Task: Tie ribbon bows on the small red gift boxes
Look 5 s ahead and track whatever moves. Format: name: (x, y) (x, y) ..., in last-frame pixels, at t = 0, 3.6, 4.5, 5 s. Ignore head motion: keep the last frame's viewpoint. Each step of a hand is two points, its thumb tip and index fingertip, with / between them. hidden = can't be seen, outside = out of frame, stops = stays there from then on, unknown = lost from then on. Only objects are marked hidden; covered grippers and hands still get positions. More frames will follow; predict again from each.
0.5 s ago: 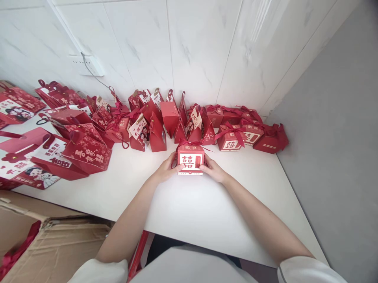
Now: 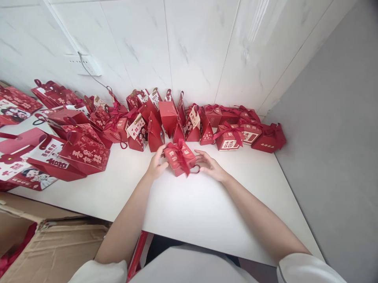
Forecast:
right hand: (199, 169)/(195, 150) (193, 167)/(192, 165) (203, 155)/(199, 152) (225, 144)/(240, 124)

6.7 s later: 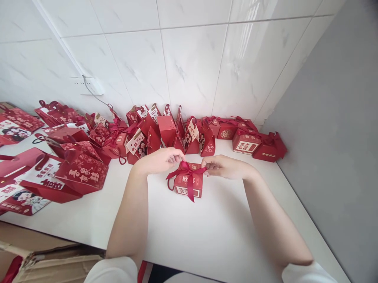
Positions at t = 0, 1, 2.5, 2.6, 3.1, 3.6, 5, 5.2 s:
small red gift box with ribbon bow: (188, 181) (193, 176) (194, 179) (194, 180) (196, 178) (194, 176) stops
left hand: (177, 164)/(186, 163) (183, 170)/(189, 165) (193, 170)/(185, 175) (193, 170)/(181, 174) (194, 169)/(181, 172) (192, 168)/(183, 173) (187, 171)/(175, 170) (183, 179)/(177, 170)
right hand: (206, 174)/(207, 174) (201, 159)/(211, 165) (199, 165)/(203, 172) (200, 165)/(204, 173) (202, 159)/(205, 167) (204, 165)/(207, 171) (205, 159)/(209, 163) (207, 155)/(207, 158)

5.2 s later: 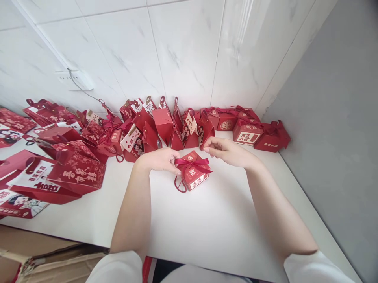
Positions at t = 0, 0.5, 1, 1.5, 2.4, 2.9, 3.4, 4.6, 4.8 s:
left hand: (182, 175)/(175, 167) (173, 165)/(174, 166) (188, 161)/(168, 163) (191, 166)/(173, 162) (194, 164)/(173, 163) (190, 173)/(172, 164) (185, 178)/(171, 164) (191, 164)/(189, 165) (191, 164)/(189, 165)
right hand: (205, 149)/(206, 153) (186, 171)/(181, 163) (203, 169)/(195, 173) (196, 177)/(196, 185) (191, 201)/(199, 203) (201, 164)/(210, 171) (211, 174)/(216, 175) (209, 167)/(213, 170) (210, 167)/(211, 171)

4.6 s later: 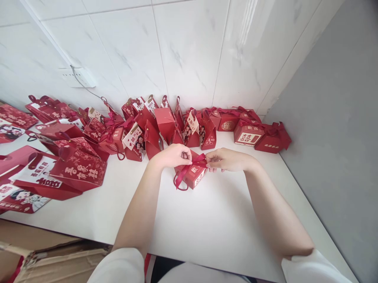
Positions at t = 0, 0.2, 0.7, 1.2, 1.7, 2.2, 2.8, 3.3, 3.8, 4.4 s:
small red gift box with ribbon bow: (192, 170) (192, 170) (191, 169) (192, 165) (193, 167) (193, 166) (193, 167) (191, 177) stops
right hand: (210, 167)/(214, 169) (210, 167)/(212, 170) (200, 170)/(205, 174) (186, 178)/(180, 181) (181, 187)/(180, 194) (187, 172)/(182, 174) (176, 179)/(177, 183) (196, 149)/(193, 157) (193, 159)/(194, 166) (196, 168)/(200, 172)

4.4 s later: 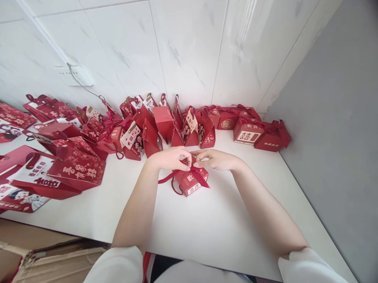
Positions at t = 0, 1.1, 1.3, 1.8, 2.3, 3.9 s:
left hand: (191, 170)/(191, 169) (180, 165)/(183, 161) (181, 162)/(181, 161) (184, 163)/(188, 160) (196, 167)/(193, 165) (180, 164)/(180, 169)
right hand: (194, 167)/(199, 172) (195, 159)/(200, 165) (197, 155)/(200, 160) (202, 151)/(202, 155) (196, 161)/(198, 170) (196, 164)/(196, 165)

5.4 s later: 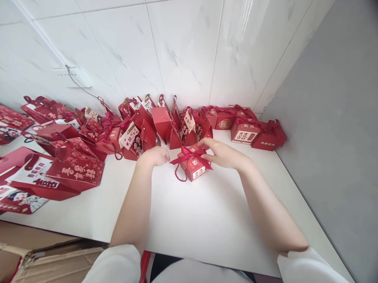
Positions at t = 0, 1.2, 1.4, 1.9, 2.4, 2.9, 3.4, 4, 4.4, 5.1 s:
right hand: (204, 154)/(199, 149) (205, 163)/(211, 167) (208, 164)/(213, 168) (208, 149)/(212, 154) (195, 149)/(199, 153) (195, 147)/(196, 148) (195, 145)/(195, 146) (181, 165)/(177, 165) (180, 167)/(177, 170) (181, 169)/(177, 171)

